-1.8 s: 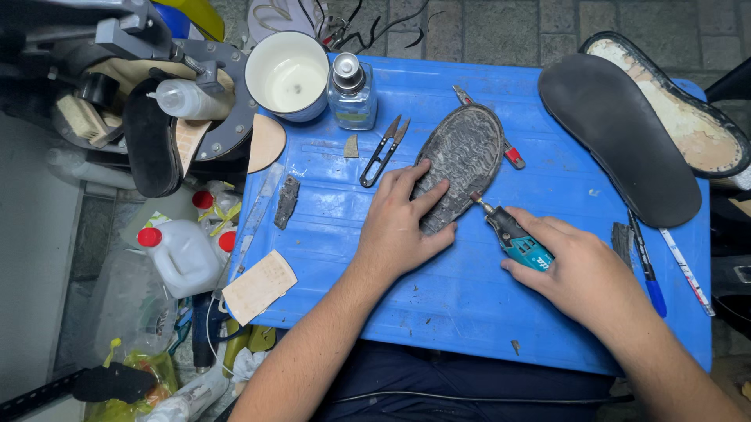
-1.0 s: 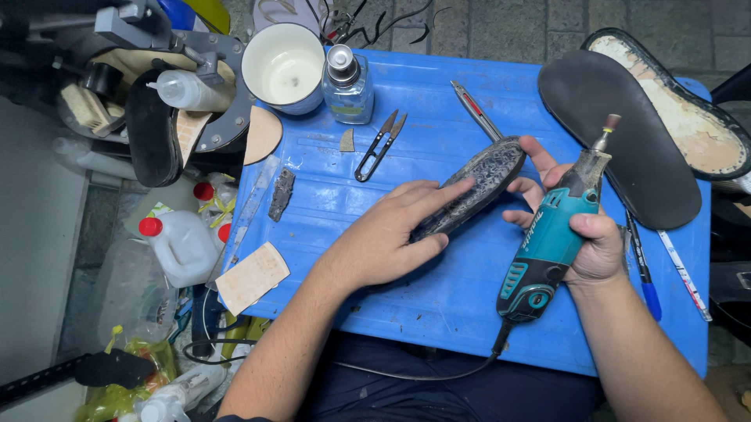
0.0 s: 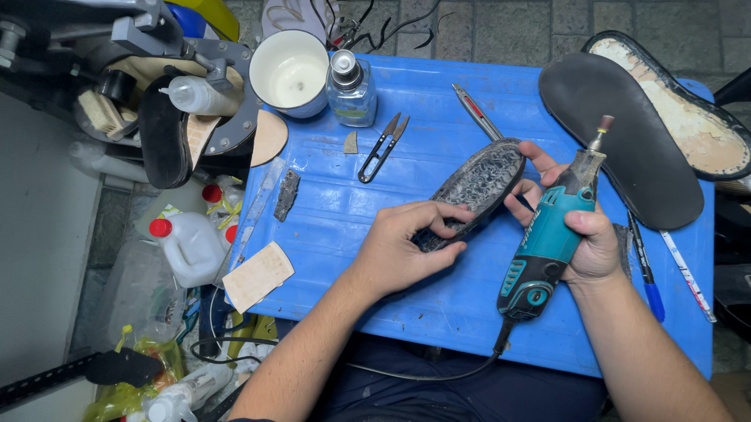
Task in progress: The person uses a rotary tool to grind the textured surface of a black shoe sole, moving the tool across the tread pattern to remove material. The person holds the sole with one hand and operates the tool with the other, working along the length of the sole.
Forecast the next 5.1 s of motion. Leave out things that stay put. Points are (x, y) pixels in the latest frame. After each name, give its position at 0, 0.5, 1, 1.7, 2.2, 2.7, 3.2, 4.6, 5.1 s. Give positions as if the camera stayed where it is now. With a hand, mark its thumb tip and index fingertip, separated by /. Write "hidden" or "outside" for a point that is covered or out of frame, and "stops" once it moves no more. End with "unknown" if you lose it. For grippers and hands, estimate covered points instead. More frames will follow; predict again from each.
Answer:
black rubber shoe sole with grid pattern: (448, 216) (451, 215) (452, 217) (453, 224) (446, 217) (453, 192) (431, 195) (432, 202) (433, 202)
teal corded rotary tool: (552, 230) (549, 229) (548, 228) (546, 229) (544, 227) (539, 227) (546, 231) (517, 257) (517, 259)
left hand: (460, 248)/(447, 236) (471, 243)/(462, 229) (489, 220)/(470, 218) (486, 220)/(472, 218) (457, 202)/(416, 158) (445, 143)/(482, 140) (430, 136)/(469, 147) (448, 147)/(476, 155) (447, 149)/(476, 156)
right hand: (569, 215)/(548, 180) (568, 212)/(546, 178) (567, 211)/(546, 178) (563, 209)/(543, 177) (557, 206)/(539, 177) (547, 207)/(529, 177) (548, 208)/(535, 175) (478, 266)/(478, 219) (476, 267)/(475, 218)

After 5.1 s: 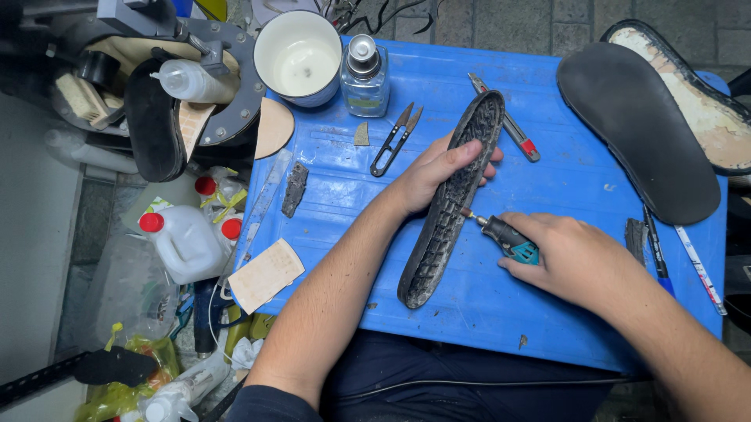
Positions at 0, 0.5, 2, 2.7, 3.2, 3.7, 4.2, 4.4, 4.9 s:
black rubber shoe sole with grid pattern: (452, 198) (451, 198) (452, 196) (450, 197) (442, 183) (456, 166) (462, 162) stops
teal corded rotary tool: (540, 258) (538, 260) (535, 272) (590, 267) (597, 260) (572, 261) (547, 247) stops
left hand: (473, 144)/(495, 151) (471, 143)/(494, 149) (473, 140)/(493, 140) (459, 122)/(484, 150) (430, 107)/(483, 143) (444, 121)/(485, 151) (476, 138)/(494, 126) (478, 140)/(494, 134) (479, 140)/(494, 136)
right hand: (498, 266)/(495, 215) (497, 265)/(496, 216) (499, 276)/(491, 221) (567, 286)/(576, 226) (574, 274)/(575, 214) (549, 282)/(552, 219) (522, 265)/(516, 198) stops

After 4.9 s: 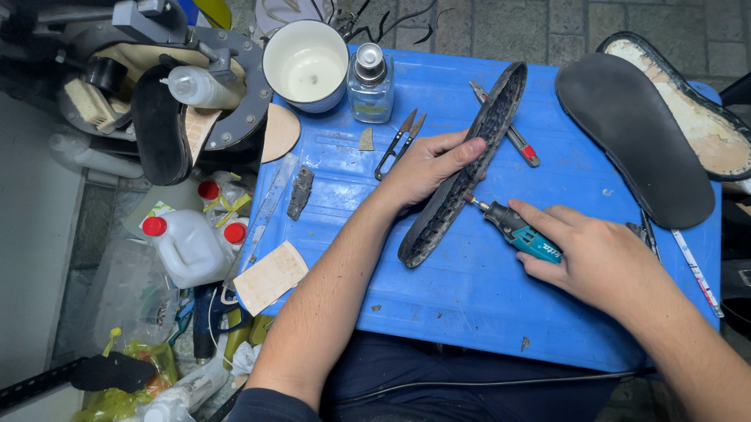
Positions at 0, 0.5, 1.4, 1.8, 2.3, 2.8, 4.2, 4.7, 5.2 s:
teal corded rotary tool: (541, 246) (536, 249) (532, 253) (531, 261) (529, 254) (529, 261) (527, 264) (526, 268) (529, 260)
left hand: (479, 143)/(493, 140) (480, 143)/(491, 135) (481, 139)/(491, 141) (478, 139)/(490, 138) (476, 135)/(485, 130) (477, 138)/(486, 127) stops
right hand: (518, 261)/(510, 199) (515, 264)/(503, 203) (511, 267)/(504, 207) (508, 273)/(496, 212) (508, 271)/(502, 206) (507, 274)/(499, 212) (511, 276)/(496, 213) (503, 277)/(491, 221) (506, 274)/(500, 210)

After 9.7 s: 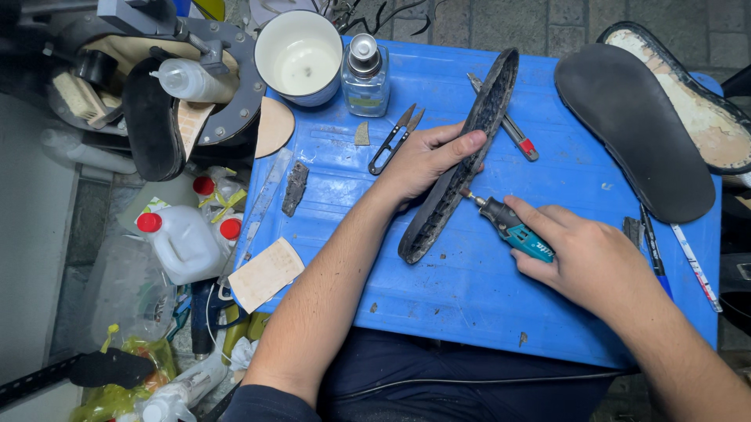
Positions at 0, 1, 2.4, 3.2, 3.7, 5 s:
left hand: (480, 135)/(488, 131) (477, 136)/(487, 137) (470, 129)/(476, 93) (453, 189)/(481, 87) (458, 196)/(488, 89) (464, 144)/(486, 90)

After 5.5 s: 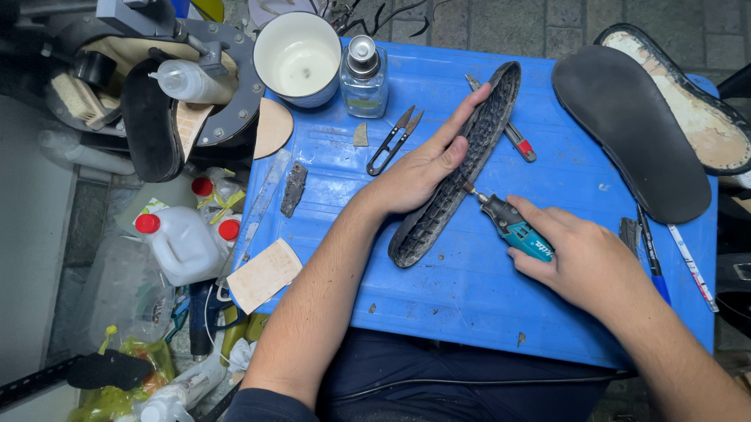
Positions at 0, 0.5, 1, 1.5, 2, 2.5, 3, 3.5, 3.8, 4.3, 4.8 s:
teal corded rotary tool: (529, 243) (527, 252) (530, 245) (529, 250) (530, 248) (528, 247) (525, 253) (523, 261) (521, 265) (520, 259) (529, 243)
right hand: (514, 258)/(510, 197) (509, 268)/(498, 205) (511, 260)/(507, 198) (512, 266)/(503, 203) (511, 265)/(504, 200) (508, 260)/(503, 199) (506, 268)/(499, 205) (503, 273)/(492, 213) (501, 276)/(489, 216) (504, 268)/(495, 208) (513, 259)/(509, 200)

